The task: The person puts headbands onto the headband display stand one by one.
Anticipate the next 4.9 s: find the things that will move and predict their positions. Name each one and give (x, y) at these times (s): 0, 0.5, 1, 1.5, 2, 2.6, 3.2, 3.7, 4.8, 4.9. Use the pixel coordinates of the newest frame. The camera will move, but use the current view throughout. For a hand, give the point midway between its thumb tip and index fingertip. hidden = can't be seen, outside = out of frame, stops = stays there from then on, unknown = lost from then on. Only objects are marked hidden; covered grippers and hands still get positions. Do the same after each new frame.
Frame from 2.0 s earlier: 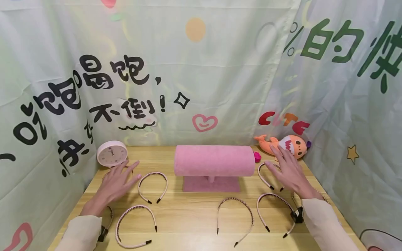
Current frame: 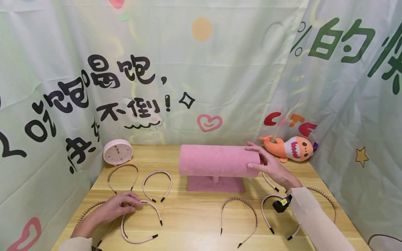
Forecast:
pink toothed headband: (141, 222) (142, 218) (140, 216) (141, 213) (141, 210) (139, 196) (154, 170) (173, 162) (183, 160) (183, 160)
left hand: (141, 210) (139, 208) (135, 203) (134, 202) (131, 199) (133, 185) (151, 158) (171, 150) (185, 147) (184, 150)

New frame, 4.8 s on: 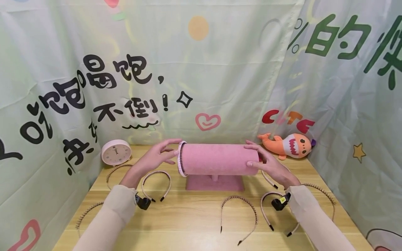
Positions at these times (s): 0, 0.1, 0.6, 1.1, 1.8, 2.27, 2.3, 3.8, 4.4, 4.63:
pink toothed headband: (182, 159) (181, 159) (182, 159) (191, 159) (200, 159) (204, 159) (204, 159) (214, 159) stops
left hand: (184, 146) (183, 149) (185, 153) (193, 153) (204, 152) (207, 152) (207, 152) (214, 146) (181, 141) (169, 146)

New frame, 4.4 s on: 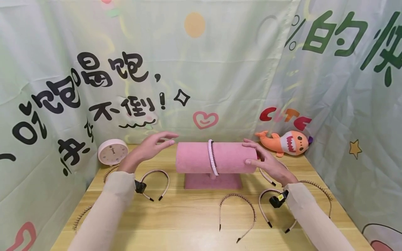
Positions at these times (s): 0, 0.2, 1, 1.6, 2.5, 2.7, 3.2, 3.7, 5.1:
left hand: (178, 140) (166, 145) (151, 162) (152, 174) (153, 176) (150, 176) (147, 177) (147, 178) (142, 177)

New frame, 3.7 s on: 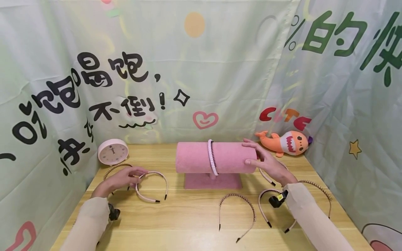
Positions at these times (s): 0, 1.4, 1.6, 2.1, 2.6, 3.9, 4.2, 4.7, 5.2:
pink toothed headband: (151, 186) (151, 185) (151, 184) (151, 182) (152, 176) (169, 159) (173, 158) (177, 157) (180, 157)
left hand: (146, 178) (142, 177) (142, 176) (142, 173) (145, 166) (165, 150) (170, 148) (176, 146) (181, 146)

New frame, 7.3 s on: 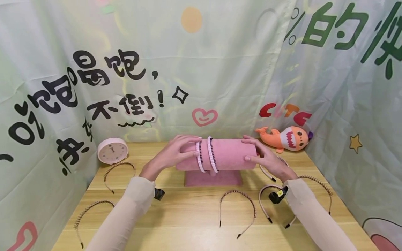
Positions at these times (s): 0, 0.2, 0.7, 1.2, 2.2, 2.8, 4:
left hand: (203, 148) (206, 148) (208, 148) (208, 148) (173, 144) (140, 157) (105, 200)

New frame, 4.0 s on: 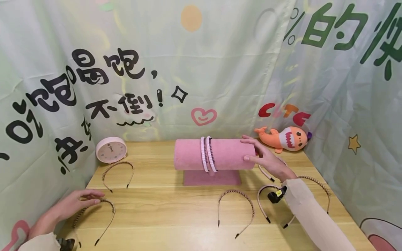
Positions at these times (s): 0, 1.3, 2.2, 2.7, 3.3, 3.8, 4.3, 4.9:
thin beige spiral headband: (94, 220) (101, 218) (119, 203) (125, 202) (130, 196) (133, 193) (134, 185) (141, 173)
left hand: (103, 199) (103, 200) (109, 195) (113, 194) (117, 189) (120, 186) (123, 177) (133, 163)

